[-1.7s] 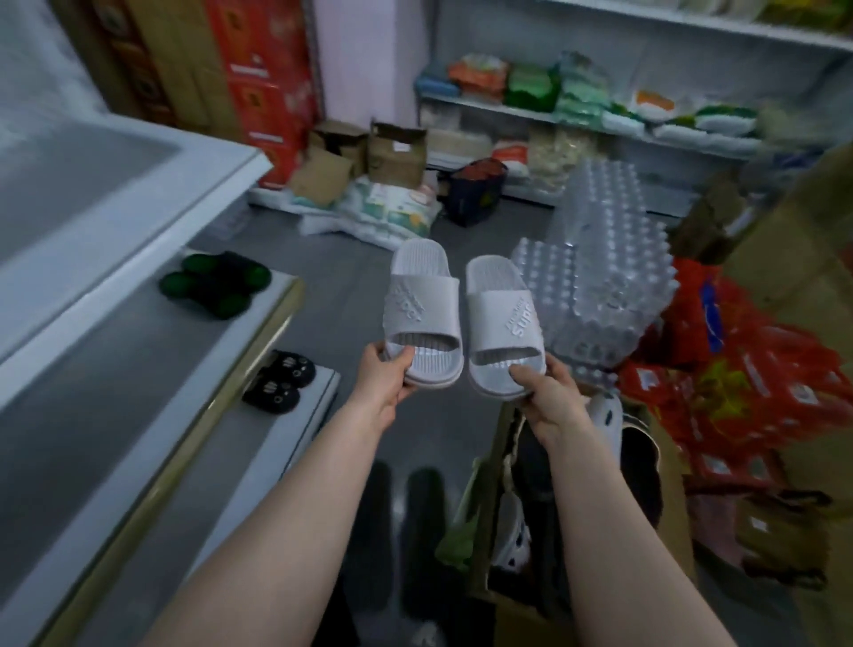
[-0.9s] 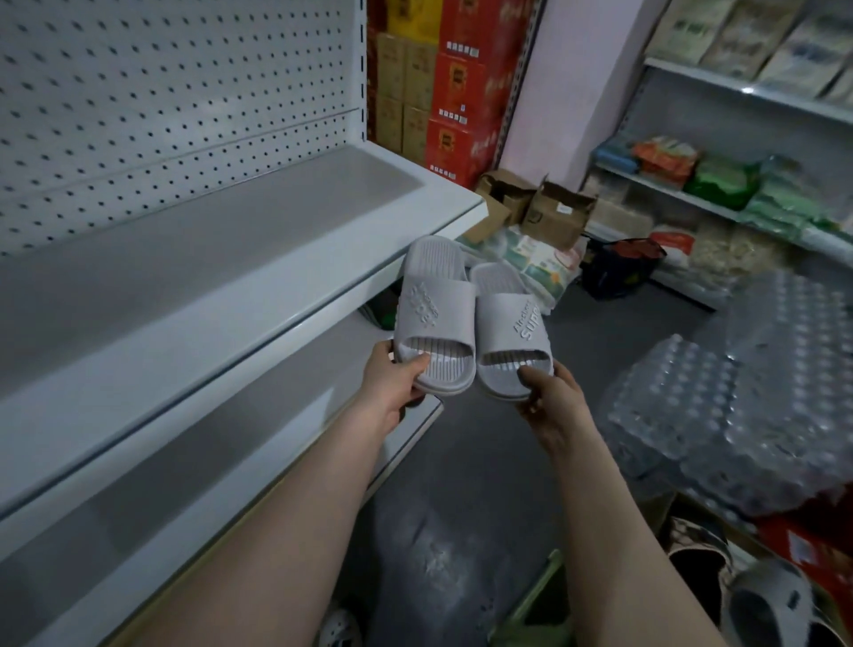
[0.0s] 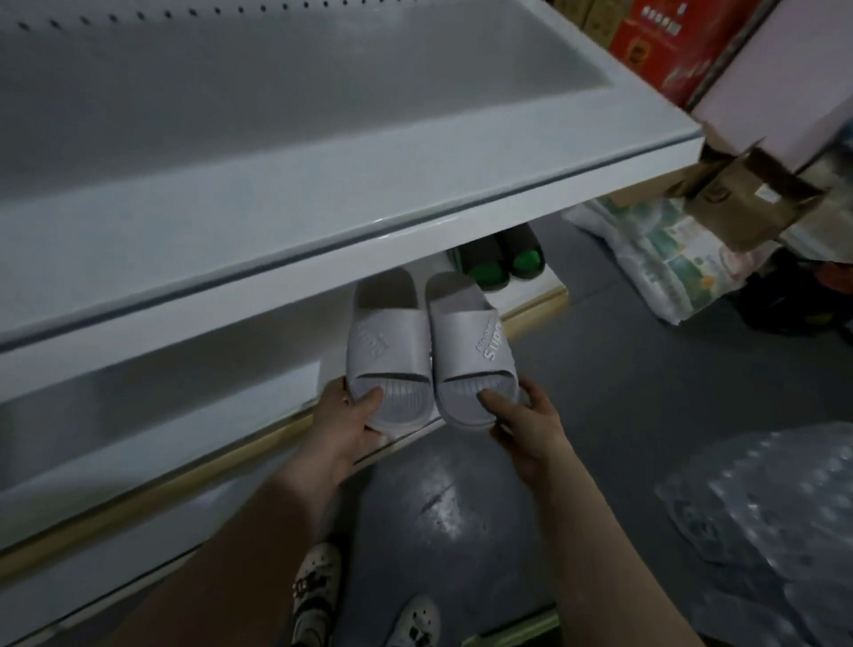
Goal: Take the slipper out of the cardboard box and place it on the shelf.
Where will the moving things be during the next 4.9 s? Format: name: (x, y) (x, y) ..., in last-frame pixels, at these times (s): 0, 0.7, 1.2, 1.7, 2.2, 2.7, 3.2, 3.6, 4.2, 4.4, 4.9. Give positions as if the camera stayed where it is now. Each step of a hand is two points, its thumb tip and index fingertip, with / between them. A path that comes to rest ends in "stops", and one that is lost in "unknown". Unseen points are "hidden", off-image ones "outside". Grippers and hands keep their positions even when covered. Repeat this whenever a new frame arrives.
gray embossed slipper: (391, 350) (358, 309) (355, 287) (359, 290) (366, 295) (366, 295) hidden hidden hidden hidden hidden
gray embossed slipper: (471, 350) (425, 284) (419, 277) (417, 278) (417, 278) (417, 278) (417, 278) hidden hidden hidden hidden
left hand: (381, 388)/(370, 381) (357, 346)/(339, 329) (354, 318)/(326, 290) (345, 307)/(331, 313) (443, 361)/(433, 333) (595, 493)/(590, 448) outside outside outside outside outside
right hand: (478, 396)/(501, 376) (445, 323)/(465, 303) (445, 312)/(458, 288) (454, 320)/(465, 291) (492, 373)/(495, 340) (632, 517)/(650, 474) outside outside outside outside outside

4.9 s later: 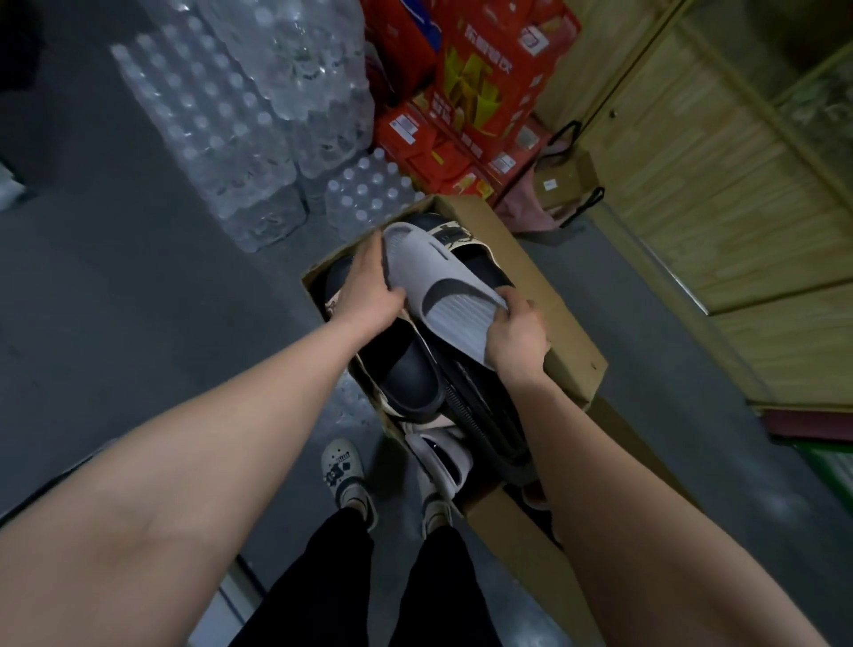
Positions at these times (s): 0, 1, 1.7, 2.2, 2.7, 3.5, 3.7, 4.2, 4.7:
pale gray slipper with side slot: (444, 289) (422, 343) (358, 412) (359, 444) (407, 472) (486, 432) (528, 410) (479, 425) outside
pale gray slipper with side slot: (440, 462) (442, 460) (459, 483) (488, 516) (522, 459) (444, 477) (456, 479) (398, 498) outside
left hand: (405, 285)/(384, 229) (380, 391)/(367, 363) (380, 475)/(367, 462) (393, 507)/(363, 478) (439, 511)/(417, 488) (501, 496)/(451, 452) (503, 497)/(447, 447) (418, 546)/(337, 515) outside
right hand: (509, 312)/(499, 291) (449, 441)/(474, 448) (475, 483)/(485, 493) (529, 523)/(512, 506) (554, 482)/(545, 418) (504, 502)/(493, 457) (529, 433)/(525, 419) (501, 468)/(501, 416) (352, 643)/(326, 610)

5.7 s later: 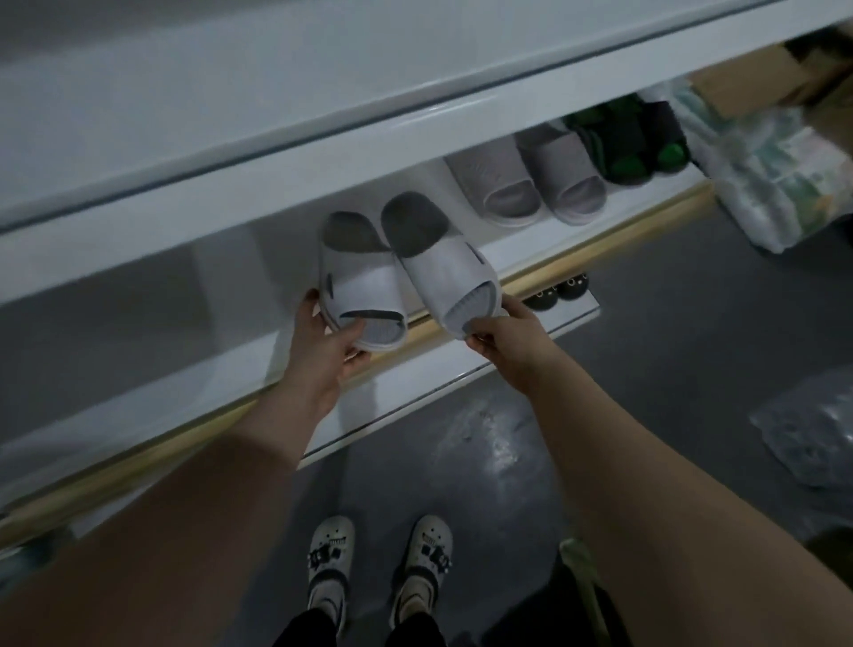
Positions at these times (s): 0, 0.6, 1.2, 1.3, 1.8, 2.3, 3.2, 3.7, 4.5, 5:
pale gray slipper with side slot: (441, 264) (430, 230) (417, 222) stops
pale gray slipper with side slot: (360, 280) (340, 240) (340, 240) (347, 226) stops
left hand: (366, 321)/(328, 288) (356, 256)/(315, 224) (349, 258)/(313, 237) (354, 261)/(311, 237) (402, 296)/(397, 272) (586, 422)/(599, 385) outside outside outside outside
right hand: (470, 330)/(481, 302) (451, 267)/(470, 244) (463, 284)/(468, 262) (464, 289)/(470, 268) (479, 312)/(490, 284) (618, 461)/(643, 422) outside outside outside outside

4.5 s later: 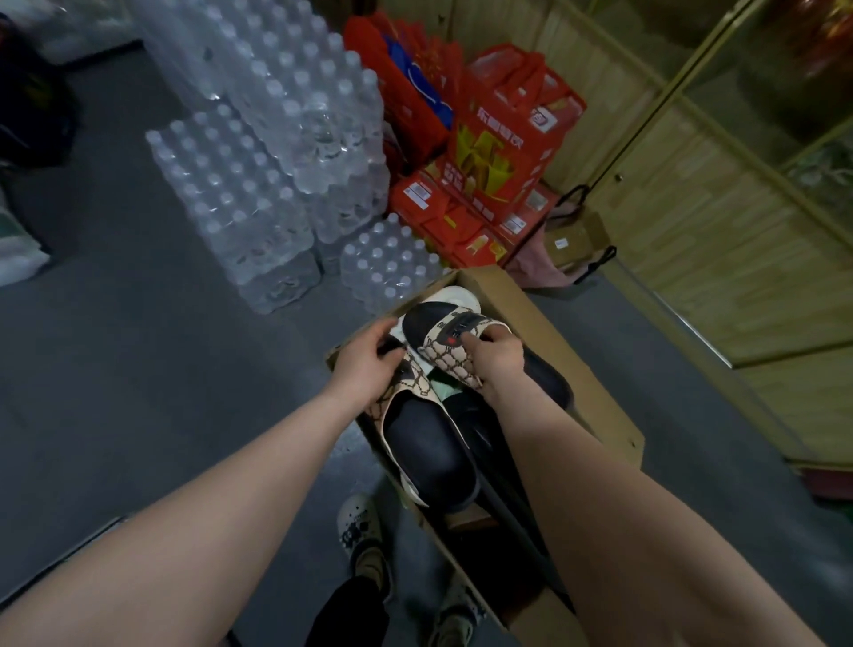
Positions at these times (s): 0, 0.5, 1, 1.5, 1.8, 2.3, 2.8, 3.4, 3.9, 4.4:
black slipper with beige patterned strap: (477, 351) (436, 336) (340, 310) (356, 317) (381, 361) (389, 374) (380, 443) outside outside outside
black slipper with beige patterned strap: (420, 430) (420, 430) (413, 424) (453, 416) (504, 412) (498, 412) (493, 465) outside outside outside
left hand: (401, 351)/(397, 319) (380, 338)/(375, 337) (307, 353)/(291, 356) (341, 375)/(326, 375) (384, 428)/(366, 418) (387, 441)/(367, 423) (403, 519)/(378, 495) outside outside outside
right hand: (459, 335)/(462, 339) (457, 340)/(442, 317) (401, 407)/(380, 352) (468, 391)/(497, 342) (501, 391)/(556, 394) (534, 383)/(552, 386) (539, 474)/(539, 477) (507, 633)/(498, 634) outside outside

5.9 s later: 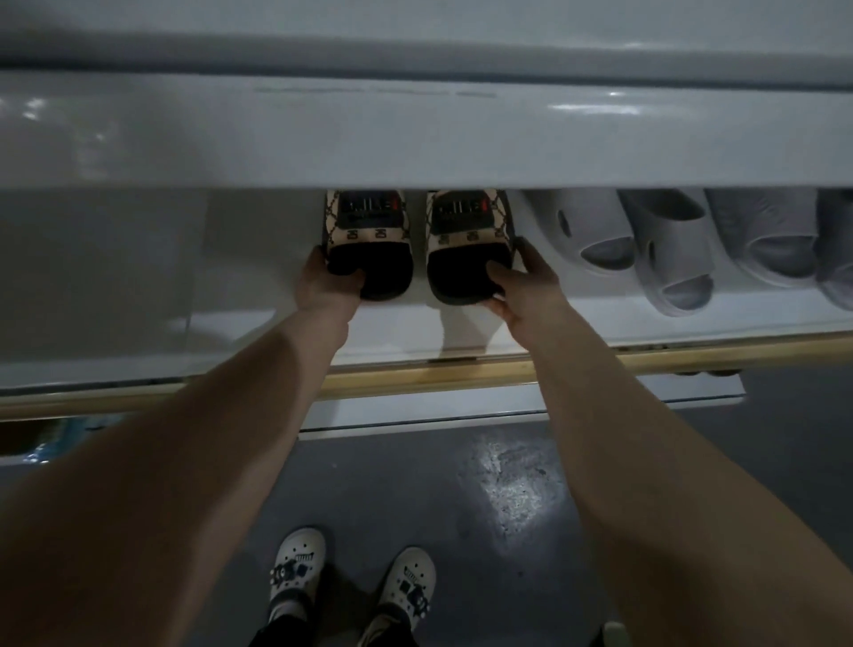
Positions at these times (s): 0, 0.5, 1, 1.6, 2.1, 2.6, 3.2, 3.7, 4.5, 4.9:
black slipper with beige patterned strap: (368, 233) (365, 253) stops
left hand: (365, 270)/(344, 254) (358, 310)/(337, 281) (436, 371)/(424, 322) outside outside outside outside outside outside outside
right hand: (486, 278)/(496, 246) (497, 297)/(498, 253) (581, 455)/(611, 389) outside outside outside outside outside outside outside

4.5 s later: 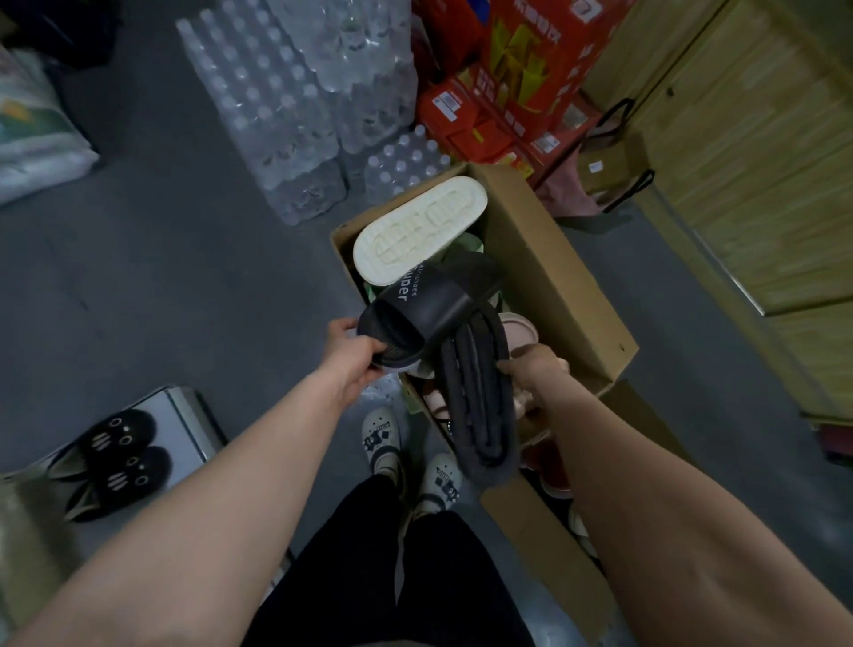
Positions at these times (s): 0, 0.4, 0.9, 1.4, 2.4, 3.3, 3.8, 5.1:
black slipper with Super lettering: (429, 308) (424, 301) (394, 243) (390, 263) (401, 465) outside outside outside
black slipper with Super lettering: (476, 394) (465, 402) (495, 247) (483, 272) (520, 483) outside outside outside
left hand: (382, 349)/(363, 323) (391, 355)/(371, 315) (392, 297)/(373, 289) (394, 315)/(376, 307) (444, 546)/(372, 513) outside outside outside
right hand: (496, 365)/(509, 366) (458, 345)/(496, 329) (499, 254)/(514, 219) (529, 317)/(495, 252) (542, 483)/(533, 417) outside outside outside

